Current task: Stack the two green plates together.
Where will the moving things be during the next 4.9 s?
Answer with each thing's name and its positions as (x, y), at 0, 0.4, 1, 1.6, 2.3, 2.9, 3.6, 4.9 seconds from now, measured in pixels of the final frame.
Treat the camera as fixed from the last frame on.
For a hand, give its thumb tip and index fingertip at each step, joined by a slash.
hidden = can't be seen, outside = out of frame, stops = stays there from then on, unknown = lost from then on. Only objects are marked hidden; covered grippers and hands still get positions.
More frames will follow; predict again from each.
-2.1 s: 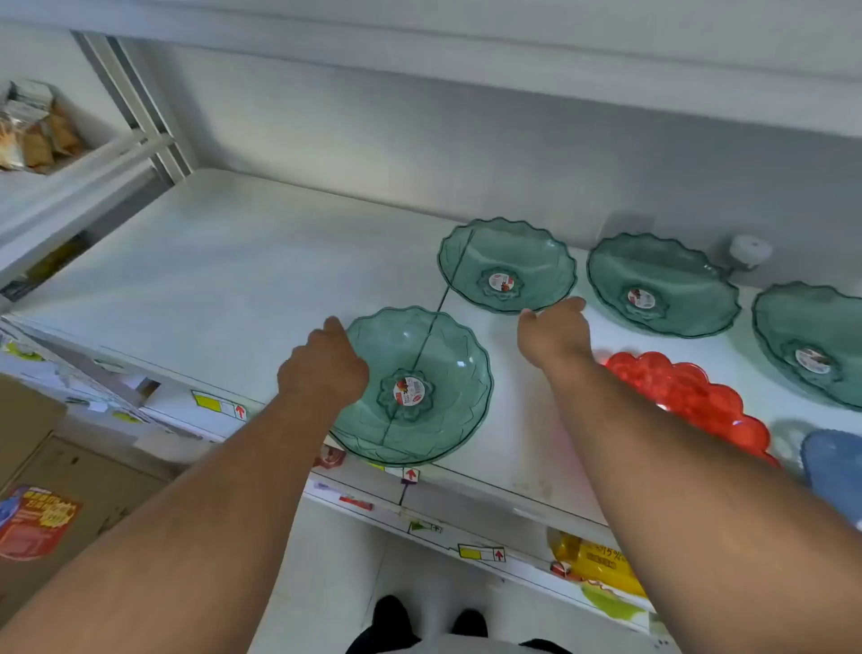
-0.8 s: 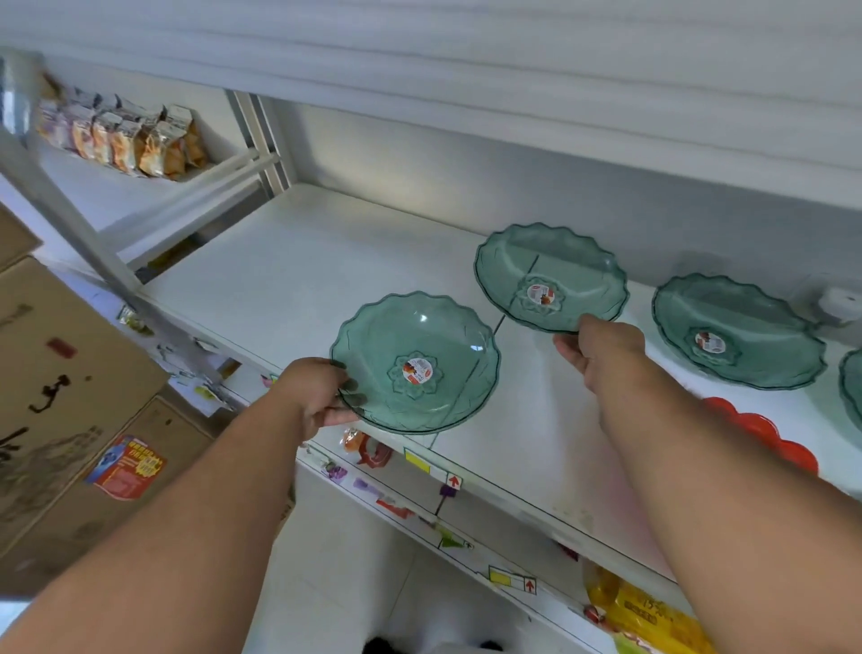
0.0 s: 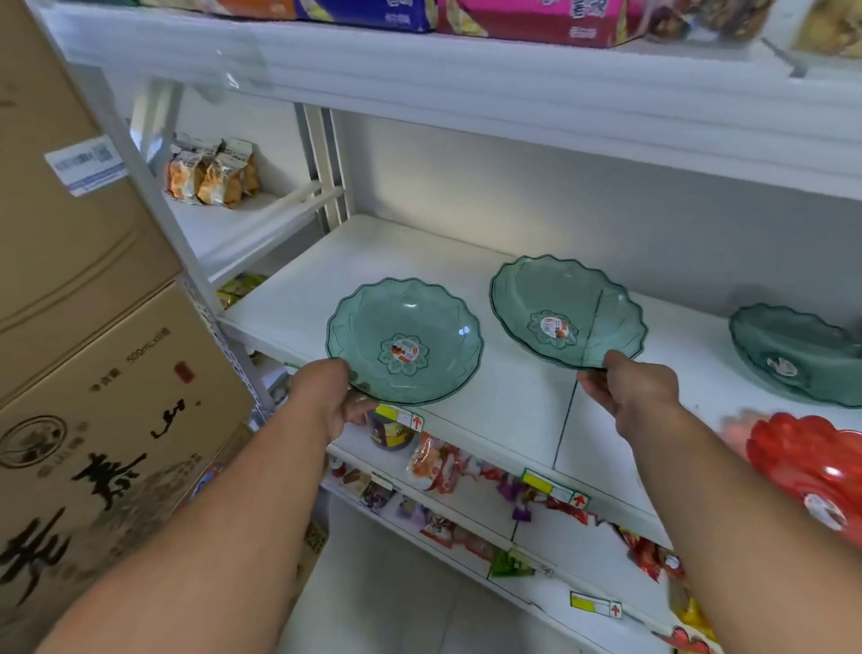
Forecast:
green scalloped plate: (404, 340) (379, 309) (357, 270) (345, 244) (357, 236) stops
green scalloped plate: (567, 312) (529, 294) (490, 254) (454, 242) (445, 236) (435, 231) (359, 219) (359, 230)
left hand: (352, 381)/(365, 372) (337, 351)/(346, 337) (327, 307)/(331, 292) (316, 273)/(322, 263) (332, 258)/(335, 252) (330, 246)/(333, 253) (321, 258)/(324, 256) (327, 256)/(324, 247)
right hand: (604, 360)/(597, 363) (567, 341)/(559, 344) (526, 297)/(519, 299) (483, 282)/(476, 285) (472, 272)/(466, 275) (463, 264)/(457, 267) (382, 240)/(379, 243) (389, 259)/(404, 254)

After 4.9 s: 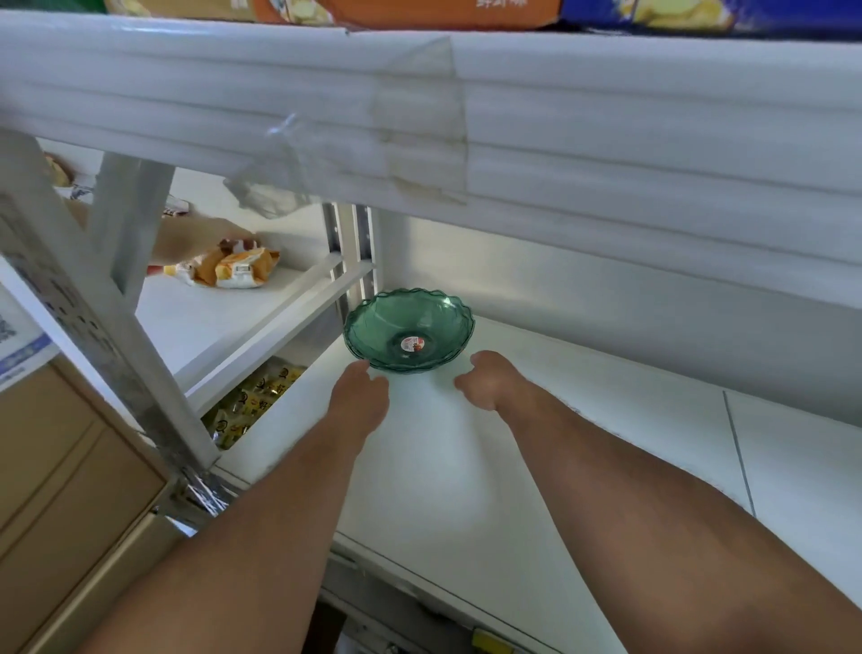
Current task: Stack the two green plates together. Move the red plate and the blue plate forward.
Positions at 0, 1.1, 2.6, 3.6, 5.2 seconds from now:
left hand: (378, 379)/(369, 361) (745, 545)/(717, 483) outside outside outside
right hand: (466, 381)/(478, 366) (842, 614)/outside outside outside outside

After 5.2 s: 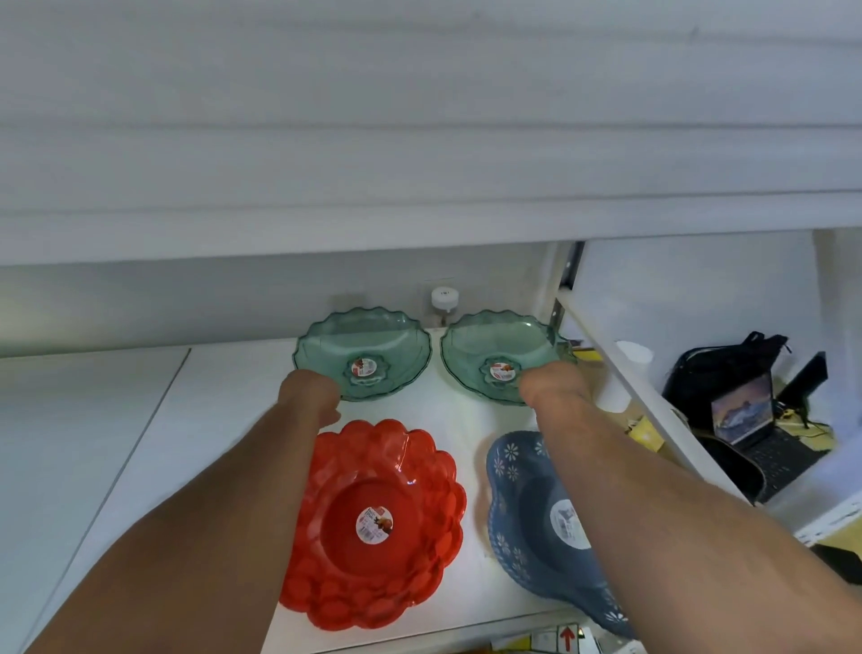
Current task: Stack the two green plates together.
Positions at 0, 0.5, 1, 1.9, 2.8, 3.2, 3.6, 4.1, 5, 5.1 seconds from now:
green scalloped plate: (362, 353) (362, 353) (345, 346) (224, 472) outside outside outside outside outside outside
green scalloped plate: (505, 355) (501, 355) (500, 353) (458, 402) (200, 461) (96, 467) (84, 421) (86, 397) (69, 396) (70, 395)
left hand: (335, 384)/(335, 399) (333, 398)/(340, 386) (313, 395)/(317, 378) (155, 589)/(180, 554) outside outside outside outside outside outside
right hand: (532, 381)/(536, 384) (542, 391)/(539, 398) (539, 381)/(541, 368) (519, 451)/(526, 442) (235, 534)/(240, 529) (83, 550)/(98, 536) (69, 478)/(82, 469) (60, 441)/(54, 444) (13, 455)/(3, 457) (10, 453)/(3, 455)

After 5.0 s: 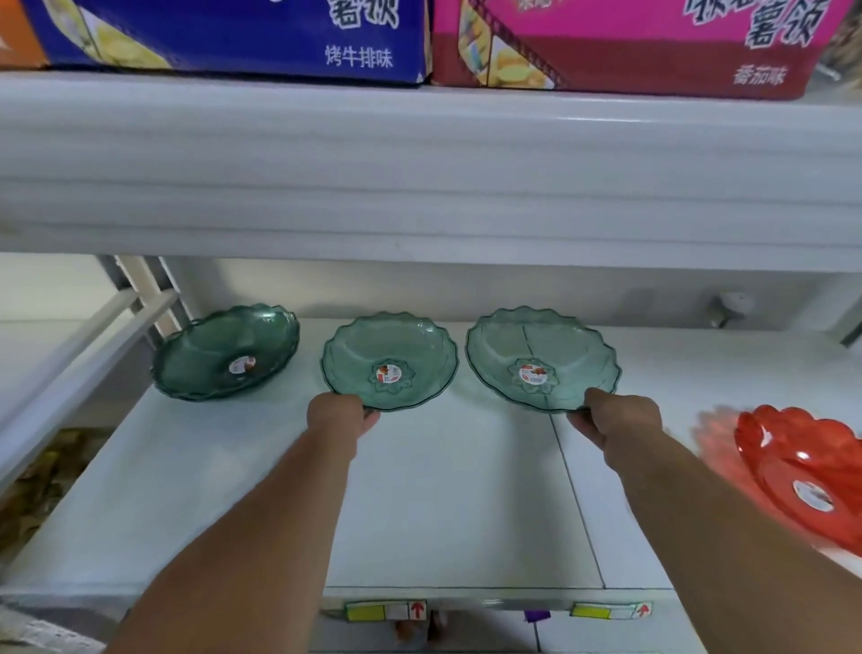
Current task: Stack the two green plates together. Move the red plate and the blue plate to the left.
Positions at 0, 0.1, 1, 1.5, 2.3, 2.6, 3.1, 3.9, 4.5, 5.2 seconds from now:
green scalloped plate: (543, 359) (541, 357) (431, 331) (396, 350) stops
left hand: (359, 404)/(353, 395) (359, 402)/(353, 392) (345, 406)/(352, 390) (360, 409)/(342, 396) (364, 402)/(343, 377) (425, 404)/(409, 371) (587, 419)/(562, 376) (848, 479)/(810, 437) outside outside
right hand: (588, 400)/(585, 400) (584, 398)/(579, 399) (468, 366)/(467, 364) (442, 374)/(446, 367) (440, 374)/(449, 387) (458, 398)/(481, 389) (610, 423)/(629, 404) outside outside outside

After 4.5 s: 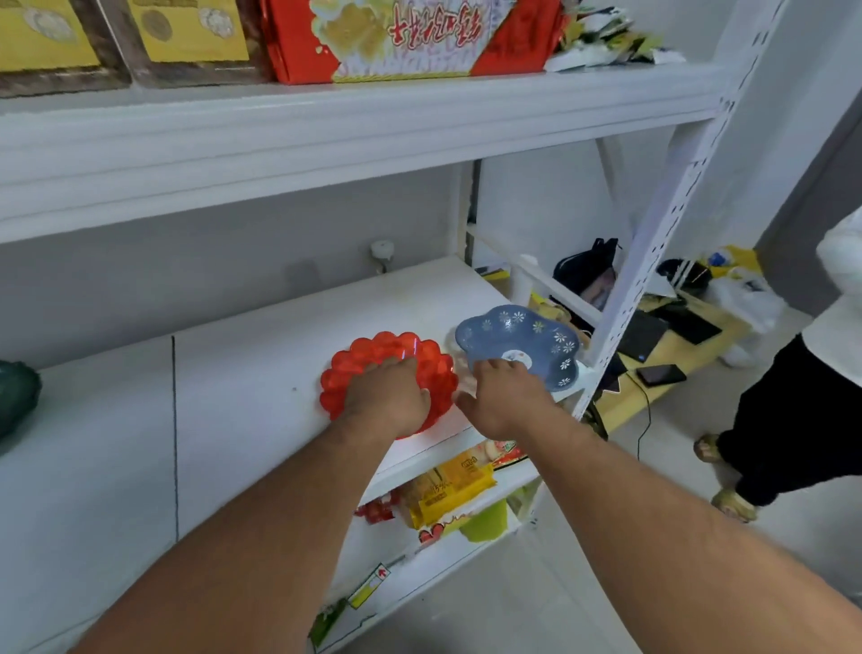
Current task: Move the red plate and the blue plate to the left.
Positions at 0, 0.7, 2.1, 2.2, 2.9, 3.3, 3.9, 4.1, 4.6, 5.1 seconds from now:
red flower-shaped plate: (387, 375) (387, 375) (388, 386) (385, 387) (333, 424) (242, 513) outside outside outside outside
blue floral plate: (519, 345) (519, 345) (523, 349) (522, 349) (479, 359) (412, 389) (251, 472) (192, 506) (82, 516) (23, 533)
left hand: (429, 384)/(414, 353) (473, 416)/(450, 394) (413, 415)/(411, 429) (411, 420)/(407, 428) (368, 478)/(370, 473) (289, 594)/(280, 583) outside outside outside outside
right hand: (456, 390)/(483, 369) (518, 412)/(532, 391) (570, 379)/(572, 391) (570, 381)/(571, 387) (533, 381)/(537, 386) (476, 404)/(487, 408) (326, 502)/(334, 508) (272, 534)/(279, 541) (161, 537)/(156, 544) (86, 555)/(79, 572)

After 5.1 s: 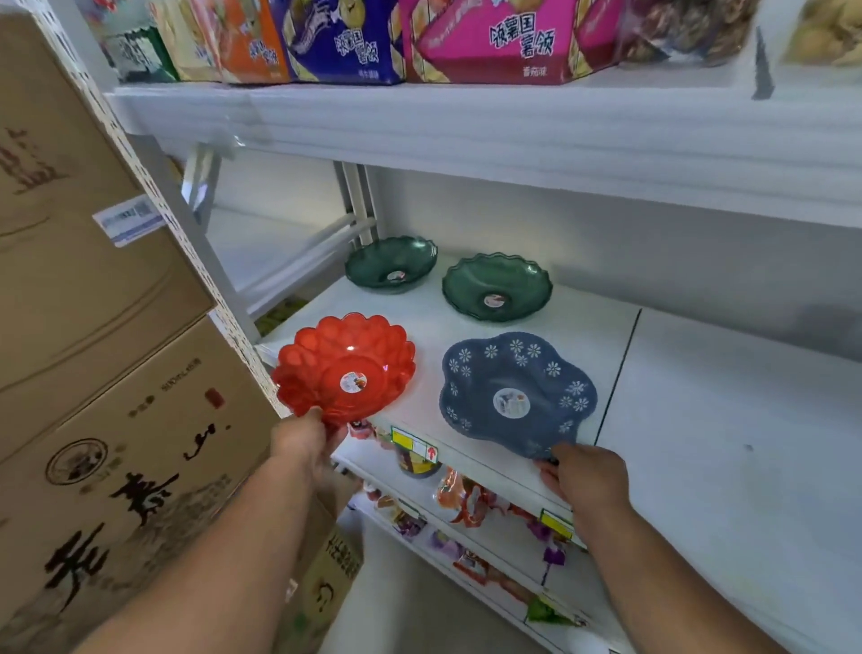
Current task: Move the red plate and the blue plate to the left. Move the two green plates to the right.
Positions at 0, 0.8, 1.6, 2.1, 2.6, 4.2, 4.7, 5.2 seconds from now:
green scalloped plate: (392, 264) (392, 264) (392, 264) (392, 264) (392, 264) (389, 268) (394, 260) (423, 261)
green scalloped plate: (392, 262) (392, 262) (392, 262) (392, 262) (392, 262) (390, 266) (394, 257) (424, 256)
green scalloped plate: (497, 289) (497, 289) (497, 289) (497, 289) (497, 289) (491, 296) (498, 287) (555, 300)
green scalloped plate: (497, 285) (497, 285) (497, 285) (497, 285) (497, 285) (492, 293) (499, 284) (557, 295)
red flower-shaped plate: (345, 368) (336, 346) (343, 341) (340, 342) (339, 340) (354, 353) stops
blue floral plate: (516, 394) (453, 381) (456, 376) (448, 378) (441, 378) stops
left hand: (322, 411)/(330, 411) (292, 369)/(299, 370) (301, 362)/(307, 360) (299, 362)/(307, 362) (294, 353)/(301, 363) (358, 264)/(361, 269) (360, 271)/(365, 268) (382, 277)/(386, 272)
right hand: (554, 450)/(546, 458) (459, 425)/(449, 436) (456, 418)/(453, 433) (451, 426)/(441, 428) (455, 413)/(442, 429) (503, 316)/(501, 314) (508, 309)/(505, 305) (572, 333)/(570, 334)

